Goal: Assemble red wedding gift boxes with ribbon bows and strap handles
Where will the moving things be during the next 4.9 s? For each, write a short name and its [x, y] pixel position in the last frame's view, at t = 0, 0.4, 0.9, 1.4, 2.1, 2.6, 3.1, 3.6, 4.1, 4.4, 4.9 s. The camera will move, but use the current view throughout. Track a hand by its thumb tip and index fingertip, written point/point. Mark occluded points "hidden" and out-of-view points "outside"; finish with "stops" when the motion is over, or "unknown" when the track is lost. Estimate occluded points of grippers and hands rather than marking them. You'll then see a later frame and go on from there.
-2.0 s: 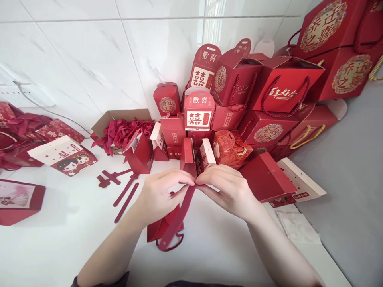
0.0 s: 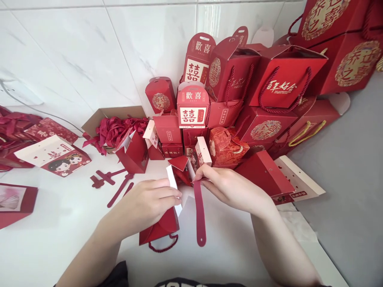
dark red strap handle: [199, 213] [193, 212] [161, 280] [174, 205] [191, 204] [194, 189] [189, 203] [181, 209] [166, 188] [164, 177] [180, 175]
red gift box with window: [178, 177] [178, 175] [157, 169] [108, 171] [175, 189] [178, 191] [176, 194] [180, 198] [178, 201] [177, 205] [182, 207]
left hand: [171, 198]/[178, 204] [168, 188]/[178, 183] [151, 154]/[148, 154] [104, 176]/[123, 182] [173, 179]/[172, 172] [177, 180]/[181, 171] [177, 181]/[182, 180] [178, 184]/[183, 187] [180, 186]/[182, 184] [182, 186]/[183, 186] [183, 195]/[179, 197]
right hand: [206, 181]/[199, 183] [200, 183]/[193, 184] [169, 266]/[159, 267] [185, 186]/[180, 186] [196, 185]/[194, 187] [196, 180]/[195, 183] [193, 185]/[190, 187] [187, 185]/[186, 189] [185, 183]/[187, 185] [180, 199]/[170, 198] [196, 171]/[188, 170]

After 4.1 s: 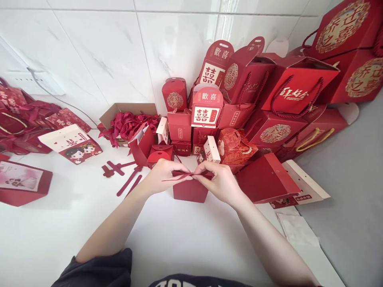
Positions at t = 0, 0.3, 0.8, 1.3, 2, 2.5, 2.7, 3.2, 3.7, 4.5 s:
dark red strap handle: [178, 178] [177, 168] [191, 168] [188, 166] [194, 171] [193, 173] [192, 176] [193, 179] stops
red gift box with window: [190, 189] [190, 192] [193, 195] [193, 197] stops
left hand: [191, 177]/[192, 176] [192, 178]/[193, 178] [193, 186]/[189, 188] [193, 189]/[193, 188] [194, 192]/[187, 191] [193, 190]/[190, 187] [193, 191]/[191, 187] [192, 192]/[188, 186] [193, 186]/[187, 176] [191, 183]/[186, 183]
right hand: [196, 175]/[198, 177] [192, 187]/[183, 186] [207, 165]/[199, 164] [199, 176]/[199, 179] [203, 171]/[198, 158] [201, 175]/[198, 185] [199, 180]/[194, 187] [200, 183]/[195, 188] [201, 188]/[196, 190] [201, 182]/[200, 186]

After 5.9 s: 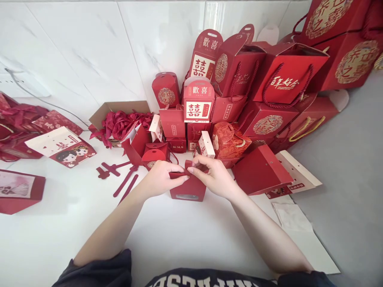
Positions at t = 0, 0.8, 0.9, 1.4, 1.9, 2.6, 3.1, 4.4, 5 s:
dark red strap handle: [189, 165] [188, 169] [188, 169] [189, 170] [187, 172] [188, 166] [185, 173] hidden hidden
red gift box with window: [188, 187] [188, 188] [188, 188] [188, 189] [187, 190] [186, 192] [185, 191] [57, 162] [38, 174]
left hand: [187, 176]/[183, 183] [185, 178]/[184, 183] [186, 178]/[183, 184] [183, 178]/[185, 176] [188, 181]/[184, 178] [185, 178]/[183, 185] [183, 180]/[184, 180] [32, 160]/[7, 170] unknown
right hand: [191, 168]/[194, 172] [195, 180]/[191, 175] [196, 179]/[192, 174] [197, 179]/[190, 171] [196, 178]/[191, 173] [187, 167]/[195, 176] [191, 180]/[193, 181] [217, 163]/[214, 165] [216, 163]/[213, 165]

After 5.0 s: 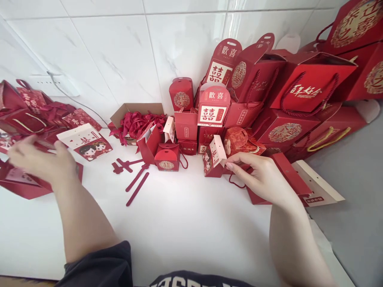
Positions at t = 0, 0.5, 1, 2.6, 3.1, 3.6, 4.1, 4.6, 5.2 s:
red gift box with window: [78, 161] [64, 169] stops
red gift box with white-lined flap: [149, 143] [149, 142] hidden [201, 188] [194, 177] [202, 186] [199, 194] stops
red and gold snack packets: hidden hidden hidden hidden hidden hidden [229, 155] [227, 159] [223, 160]
right hand: [229, 165]/[226, 167] [229, 165]/[227, 169] [234, 164]/[229, 165] [202, 193]/[195, 196] unknown

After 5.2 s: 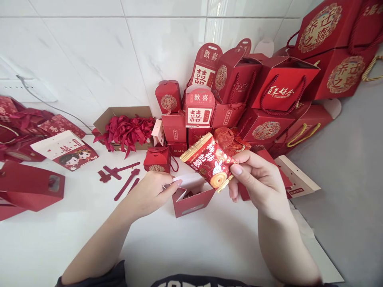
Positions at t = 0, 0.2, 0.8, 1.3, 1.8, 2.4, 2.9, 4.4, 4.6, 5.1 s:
red and gold snack packets: [209, 163] [208, 163] [202, 172] [228, 146] [185, 182] [190, 181] [187, 178] [190, 180] [190, 180] [189, 174]
left hand: [180, 181]/[167, 197] [180, 182]/[168, 197] [180, 183]/[172, 197] [181, 182]/[165, 196] [167, 198]/[189, 171] [183, 191]/[187, 177] [171, 173]/[175, 180] [184, 187]/[190, 185] [184, 186]/[187, 187] [185, 188]/[189, 182]
right hand: [233, 165]/[231, 170] [231, 165]/[229, 170] [228, 169]/[228, 174] [235, 158]/[235, 166] [213, 183]/[206, 178] [220, 183]/[209, 178] [206, 176]/[210, 171] [208, 175]/[212, 182] stops

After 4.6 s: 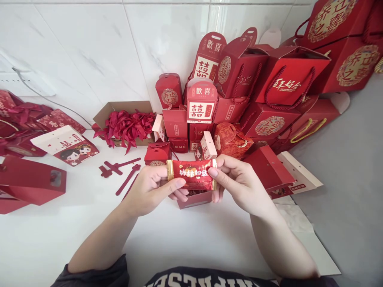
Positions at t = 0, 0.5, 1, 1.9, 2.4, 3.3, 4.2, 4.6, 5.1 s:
red and gold snack packets: [191, 175] [191, 168] [188, 169] [188, 173] [185, 175] [189, 180] [185, 176] [185, 180] [187, 184]
left hand: [185, 181]/[188, 182] [186, 183]/[190, 177] [185, 179]/[185, 181] [176, 167]/[182, 187] [175, 171]/[179, 189] [186, 185]/[188, 184] [195, 193]/[196, 198] [199, 197]/[198, 199] [189, 187]/[196, 203]
right hand: [209, 170]/[213, 177] [211, 171]/[216, 177] [206, 174]/[211, 178] [206, 175]/[213, 185] [203, 178]/[210, 188] [197, 192]/[199, 186] [198, 181]/[201, 195] [195, 186]/[198, 198] [198, 188]/[198, 202]

